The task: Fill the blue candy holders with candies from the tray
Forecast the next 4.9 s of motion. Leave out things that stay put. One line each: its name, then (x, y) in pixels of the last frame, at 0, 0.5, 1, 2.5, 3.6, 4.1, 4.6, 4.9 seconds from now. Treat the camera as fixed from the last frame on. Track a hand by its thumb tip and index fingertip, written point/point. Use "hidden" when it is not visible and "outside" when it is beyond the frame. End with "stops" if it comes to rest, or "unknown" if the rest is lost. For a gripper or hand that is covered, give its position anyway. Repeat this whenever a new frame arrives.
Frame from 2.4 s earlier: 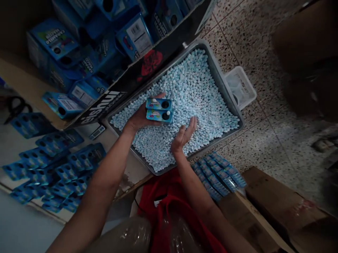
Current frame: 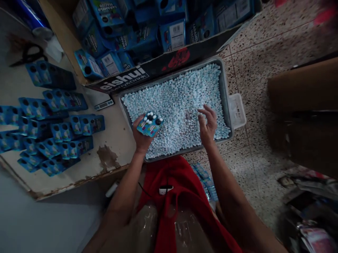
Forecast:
pair of blue candy holders: hidden hidden (171, 109) (159, 120) (84, 179) outside (2, 163) (2, 163)
right hand: (200, 115)/(196, 110) (178, 97)/(180, 90) unknown

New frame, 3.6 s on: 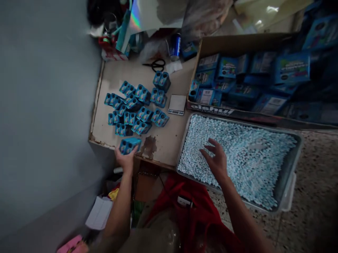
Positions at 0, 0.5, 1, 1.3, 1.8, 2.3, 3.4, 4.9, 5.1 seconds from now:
pair of blue candy holders: (128, 145) (95, 109) (107, 106) stops
blue candy holder: (292, 69) (292, 69) (292, 69) (286, 64) (245, 66) (233, 74) (206, 166) (230, 153) (220, 145)
blue candy holder: hidden (226, 64) (226, 64) (228, 62) (220, 67) (224, 69) (210, 158) (235, 144) (223, 137)
left hand: (137, 146)/(122, 145) (112, 100)/(101, 104) (160, 65)/(156, 61) (223, 75)/(237, 48) (223, 87)/(227, 56) (220, 84)/(246, 66) (207, 176)/(214, 155) (236, 163)/(236, 140) (226, 153)/(223, 135)
right hand: (200, 150)/(208, 140) (218, 145)/(218, 141) (289, 80)/(315, 68) (267, 75)/(299, 59) (238, 75)/(257, 64) (225, 84)/(244, 64) (202, 172)/(213, 155) (266, 143)/(243, 135) (273, 146)/(250, 136)

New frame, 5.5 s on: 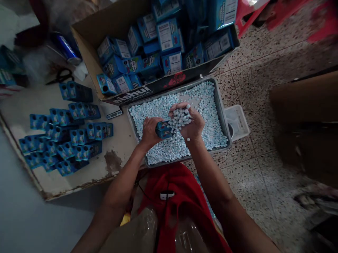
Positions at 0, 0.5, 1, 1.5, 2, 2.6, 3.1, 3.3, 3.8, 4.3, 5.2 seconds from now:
blue candy holder: (164, 131) (165, 128) (164, 123) (173, 121) (170, 128) (159, 124) (163, 129) (163, 127) (161, 128) (175, 128) (157, 126)
blue candy holder: (163, 125) (162, 120) (159, 116) (167, 114) (166, 119) (156, 116) (162, 122) (160, 120) (159, 120) (174, 118) (153, 118)
left hand: (167, 133)/(162, 121) (169, 131)/(160, 117) (169, 126)/(157, 114) (180, 125)/(167, 110) (176, 130)/(165, 111) (163, 128)/(156, 114) (166, 134)/(160, 118) (168, 131)/(160, 116) (166, 133)/(159, 117) (180, 137)/(175, 115) (164, 133)/(154, 119)
right hand: (191, 108)/(173, 107) (187, 109)/(173, 120) (202, 133)/(195, 125) (184, 133)/(191, 128) (198, 116)/(191, 115) (194, 108)/(182, 106) (197, 107)/(180, 113) (182, 113)/(171, 116) (188, 107)/(189, 102) (188, 111)/(184, 114) (190, 119)/(178, 121)

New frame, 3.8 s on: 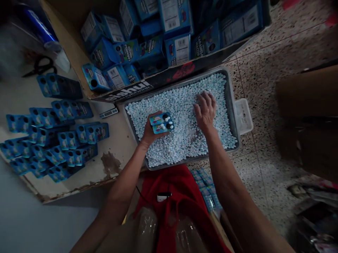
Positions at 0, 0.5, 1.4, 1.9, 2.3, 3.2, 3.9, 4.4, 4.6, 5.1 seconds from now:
blue candy holder: (163, 127) (179, 128) (158, 124) (162, 134) (152, 153) (48, 179) stops
blue candy holder: (160, 119) (177, 116) (154, 115) (160, 124) (148, 143) (42, 183) stops
blue candy holder: hidden hidden hidden hidden hidden (70, 56) (97, 56) (136, 114) (151, 123) (178, 141)
blue candy holder: (174, 14) (174, 14) (174, 14) (174, 14) (174, 14) (174, 14) (153, 10) (175, 101) (188, 120) (187, 142)
left hand: (170, 135)/(162, 116) (186, 141)/(180, 115) (168, 135)/(155, 119) (166, 145)/(157, 122) (149, 166)/(135, 146) unknown
right hand: (194, 104)/(196, 98) (194, 108)/(190, 112) (206, 125)/(189, 126) (178, 140)/(178, 120) (150, 157)/(143, 145) (155, 102)/(156, 94) (150, 37)/outside (178, 122)/(176, 82) (188, 141)/(201, 113) (181, 161)/(183, 136)

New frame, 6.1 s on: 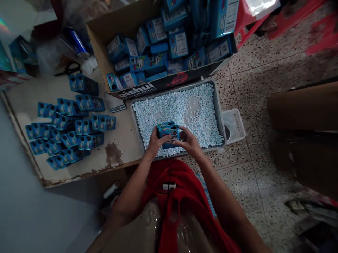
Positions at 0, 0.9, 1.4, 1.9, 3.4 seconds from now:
blue candy holder: (166, 127) (160, 127) (167, 126) (178, 123) (161, 112)
blue candy holder: (171, 136) (163, 137) (170, 135) (177, 132) (163, 120)
left hand: (170, 134)/(166, 128) (164, 137)/(155, 124) (170, 134)/(161, 121) (179, 139)/(174, 120) (167, 125)/(158, 111)
right hand: (171, 142)/(175, 131) (175, 113)/(171, 110) (177, 116)/(172, 114) (182, 111)/(173, 114) (190, 124)/(180, 119)

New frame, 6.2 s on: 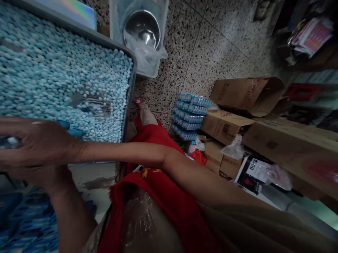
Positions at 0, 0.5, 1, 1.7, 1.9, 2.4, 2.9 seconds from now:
blue candy holder: hidden hidden (25, 155) (43, 165) (45, 163) (51, 165) (41, 167)
blue candy holder: hidden hidden (47, 155) (59, 165) (60, 162) (63, 165) (57, 166)

